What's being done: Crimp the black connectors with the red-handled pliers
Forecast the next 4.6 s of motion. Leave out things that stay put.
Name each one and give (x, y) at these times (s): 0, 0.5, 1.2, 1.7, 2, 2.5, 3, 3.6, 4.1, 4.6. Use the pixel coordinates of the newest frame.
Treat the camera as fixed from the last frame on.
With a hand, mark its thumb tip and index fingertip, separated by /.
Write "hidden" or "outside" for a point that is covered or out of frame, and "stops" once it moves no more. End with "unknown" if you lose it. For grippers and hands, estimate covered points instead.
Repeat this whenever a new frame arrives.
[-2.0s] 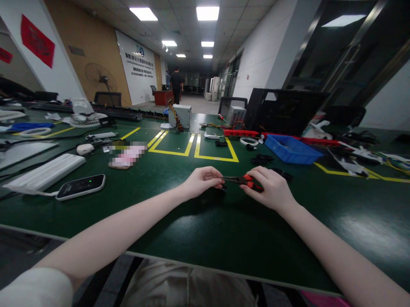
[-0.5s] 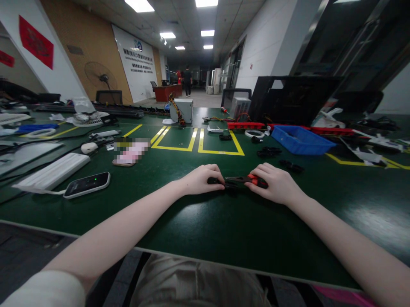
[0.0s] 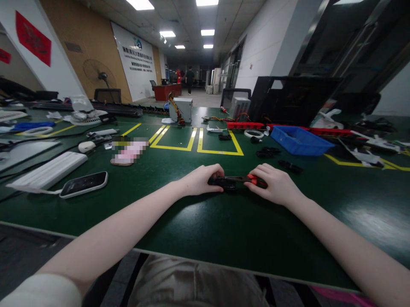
left hand: (223, 191)/(223, 179) (222, 192)/(221, 184) (221, 192)/(223, 186) (222, 190)/(225, 186) (224, 187)/(226, 187) stops

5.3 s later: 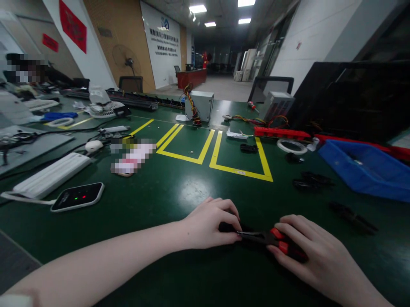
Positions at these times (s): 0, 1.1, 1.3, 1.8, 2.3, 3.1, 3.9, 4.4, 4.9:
red-handled needle-nose pliers: (274, 240) (288, 223) (288, 223) (288, 223) (285, 226) (277, 225) (278, 228) stops
black plastic connector: (234, 230) (232, 229) (234, 230) (235, 232) (239, 230) (235, 214) (234, 218) stops
left hand: (241, 239)/(241, 235) (240, 239)/(239, 234) (240, 241)/(239, 235) (239, 243)/(244, 239) (235, 236)/(243, 235) (232, 220)/(239, 221) (233, 220)/(238, 223) stops
right hand: (274, 243)/(275, 231) (252, 238)/(241, 235) (249, 237)/(242, 238) (250, 240)/(244, 243) (272, 234)/(266, 215) (273, 232)/(275, 218) (292, 228)/(279, 217) (291, 229)/(280, 220) (291, 228)/(282, 222)

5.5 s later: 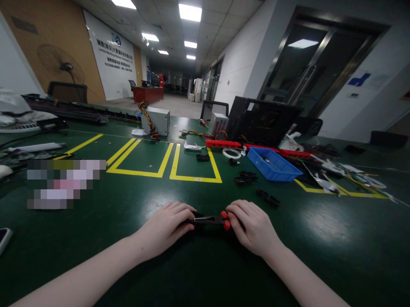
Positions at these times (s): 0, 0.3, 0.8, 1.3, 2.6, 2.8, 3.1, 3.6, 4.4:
right hand: (231, 213)/(226, 214) (229, 214)/(225, 216) (223, 221)/(225, 218) (221, 229)/(227, 221) (228, 229)/(225, 224) (227, 230)/(225, 226) (229, 229)/(226, 224) (227, 231)/(224, 225) (231, 229)/(225, 220)

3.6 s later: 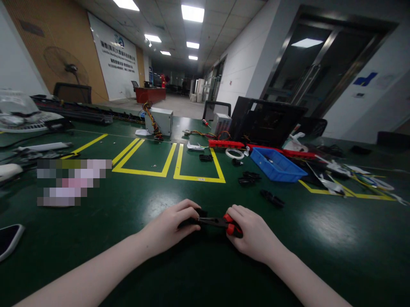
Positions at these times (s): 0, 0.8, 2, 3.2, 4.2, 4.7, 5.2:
black plastic connector: (195, 218) (193, 223) (193, 225) (194, 230) (196, 231) (197, 229) (196, 227)
left hand: (195, 226)/(199, 223) (197, 231)/(202, 218) (183, 223)/(204, 209) (201, 248)/(207, 215) (202, 252)/(209, 213) (204, 250)/(202, 225) (202, 247)/(199, 228)
right hand: (231, 231)/(229, 225) (236, 229)/(230, 220) (237, 221)/(227, 207) (221, 233)/(224, 219) (223, 232)/(226, 224) (223, 231)/(227, 220) (224, 228)/(227, 216)

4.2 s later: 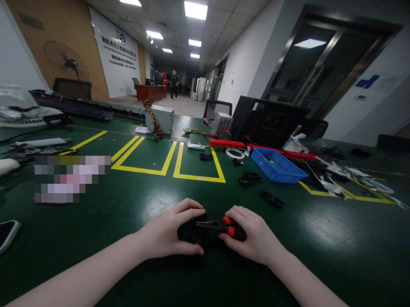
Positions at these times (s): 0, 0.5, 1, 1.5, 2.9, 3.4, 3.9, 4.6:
black plastic connector: (195, 231) (196, 229) (195, 227) (195, 228) (196, 221) (196, 223) (197, 226) (198, 226)
left hand: (202, 252)/(209, 213) (203, 250)/(202, 225) (202, 247)/(199, 228) (201, 248)/(199, 227) (198, 236)/(201, 218) (199, 242)/(205, 218) (201, 246)/(202, 226) (198, 247)/(207, 218)
right hand: (222, 233)/(226, 224) (223, 231)/(227, 221) (224, 228)/(227, 217) (223, 230)/(226, 220) (226, 225)/(229, 216) (223, 228)/(225, 216) (221, 228)/(225, 218) (226, 233)/(227, 228)

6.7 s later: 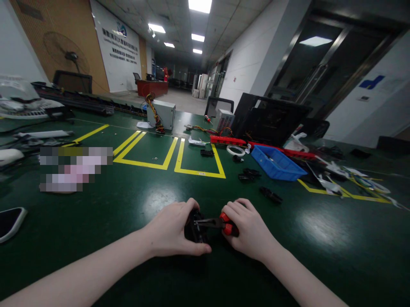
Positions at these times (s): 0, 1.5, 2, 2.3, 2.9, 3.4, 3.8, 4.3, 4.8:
left hand: (208, 249)/(200, 214) (207, 247)/(206, 213) (202, 244)/(208, 202) (205, 246)/(208, 204) (206, 249)/(209, 205) stops
right hand: (228, 228)/(223, 221) (228, 229)/(225, 224) (227, 229)/(225, 225) (228, 224)/(221, 213) (233, 221)/(221, 208) (221, 225)/(220, 211) (227, 215)/(223, 217) stops

